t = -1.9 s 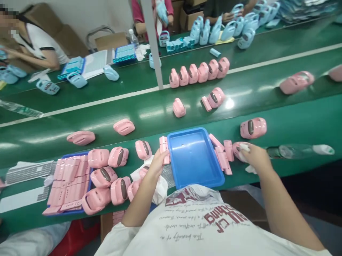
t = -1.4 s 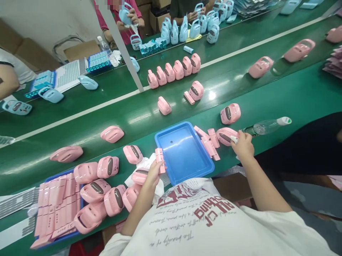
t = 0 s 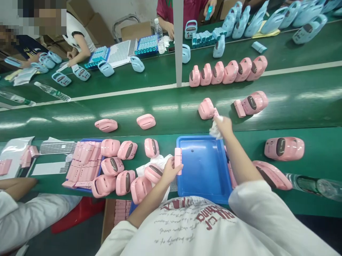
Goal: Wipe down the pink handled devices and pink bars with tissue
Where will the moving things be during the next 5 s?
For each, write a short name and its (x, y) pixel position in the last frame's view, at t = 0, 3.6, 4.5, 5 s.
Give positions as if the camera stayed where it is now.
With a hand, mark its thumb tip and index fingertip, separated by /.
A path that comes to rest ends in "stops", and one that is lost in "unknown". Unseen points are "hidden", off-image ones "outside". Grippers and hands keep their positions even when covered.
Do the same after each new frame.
empty blue tray: (203, 168) (134, 230) (135, 224) (135, 224)
blue tray of pink bars: (85, 164) (85, 164) (95, 165) (92, 167)
left hand: (184, 164)/(178, 157) (121, 216)/(123, 217) (90, 188)/(93, 187) (85, 191)/(88, 188)
right hand: (213, 119)/(213, 124) (149, 165)/(146, 164) (110, 143)/(110, 141) (108, 144)/(111, 140)

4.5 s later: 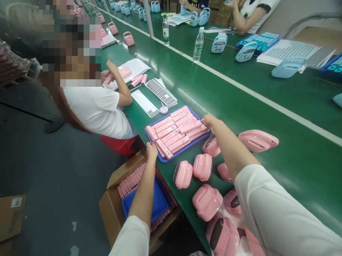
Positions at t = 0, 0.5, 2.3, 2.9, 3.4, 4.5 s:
blue tray of pink bars: (177, 132) (175, 131) (234, 199) outside hidden outside
left hand: (153, 142)/(153, 143) (150, 142)/(152, 140) (166, 165)/(164, 161) (203, 209)/(197, 192) outside outside
right hand: (201, 125)/(200, 123) (197, 123)/(200, 122) (337, 221)/(321, 204) outside unknown

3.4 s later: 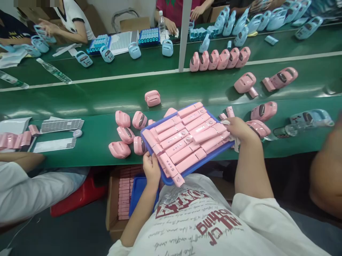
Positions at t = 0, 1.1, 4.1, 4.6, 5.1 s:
blue tray of pink bars: (187, 140) (202, 138) (207, 130) stops
pink handled device: (152, 98) (152, 98) (176, 99) (174, 96) (182, 106)
left hand: (153, 154)/(152, 152) (205, 160)/(201, 163) (175, 99)/(173, 95) (174, 92)/(172, 96) (182, 107)/(178, 109)

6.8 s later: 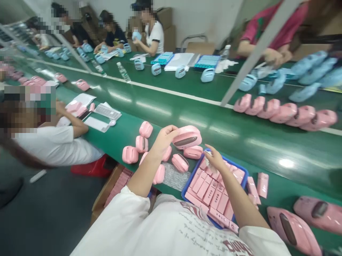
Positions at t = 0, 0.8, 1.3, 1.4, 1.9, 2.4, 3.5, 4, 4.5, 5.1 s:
crumpled white tissue: (210, 161) outside outside outside outside outside outside outside outside outside
pink handled device: (186, 137) outside outside outside outside outside outside outside outside outside
left hand: (180, 131)/(178, 134) outside outside outside outside outside outside outside outside (333, 239)/(326, 241)
right hand: (203, 151)/(202, 146) outside outside outside outside outside outside outside outside (327, 255)/(331, 238)

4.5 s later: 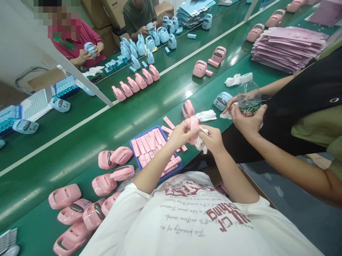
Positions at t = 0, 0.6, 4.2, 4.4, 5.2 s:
crumpled white tissue: (201, 142) (183, 140) hidden (151, 161) (150, 172)
pink handled device: (192, 129) (172, 132) (94, 117) stops
pink handled device: (65, 196) (65, 196) (51, 200) (41, 205) (31, 230)
left hand: (198, 127)/(191, 134) (172, 129)/(173, 132) (35, 208)/(39, 202) (6, 215)/(17, 207) outside/(10, 215)
right hand: (197, 130)/(199, 137) (172, 138)/(172, 129) unknown

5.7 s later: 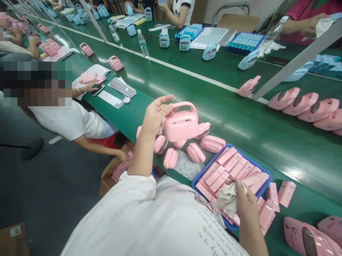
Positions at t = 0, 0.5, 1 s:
crumpled white tissue: (228, 199) (229, 201) (240, 204)
pink handled device: (181, 124) (175, 119) (177, 119)
left hand: (174, 106)/(173, 98) (174, 119)/(174, 113) (174, 157)/(168, 154)
right hand: (236, 181)/(228, 179) (236, 181)/(229, 181) (249, 197)/(244, 192)

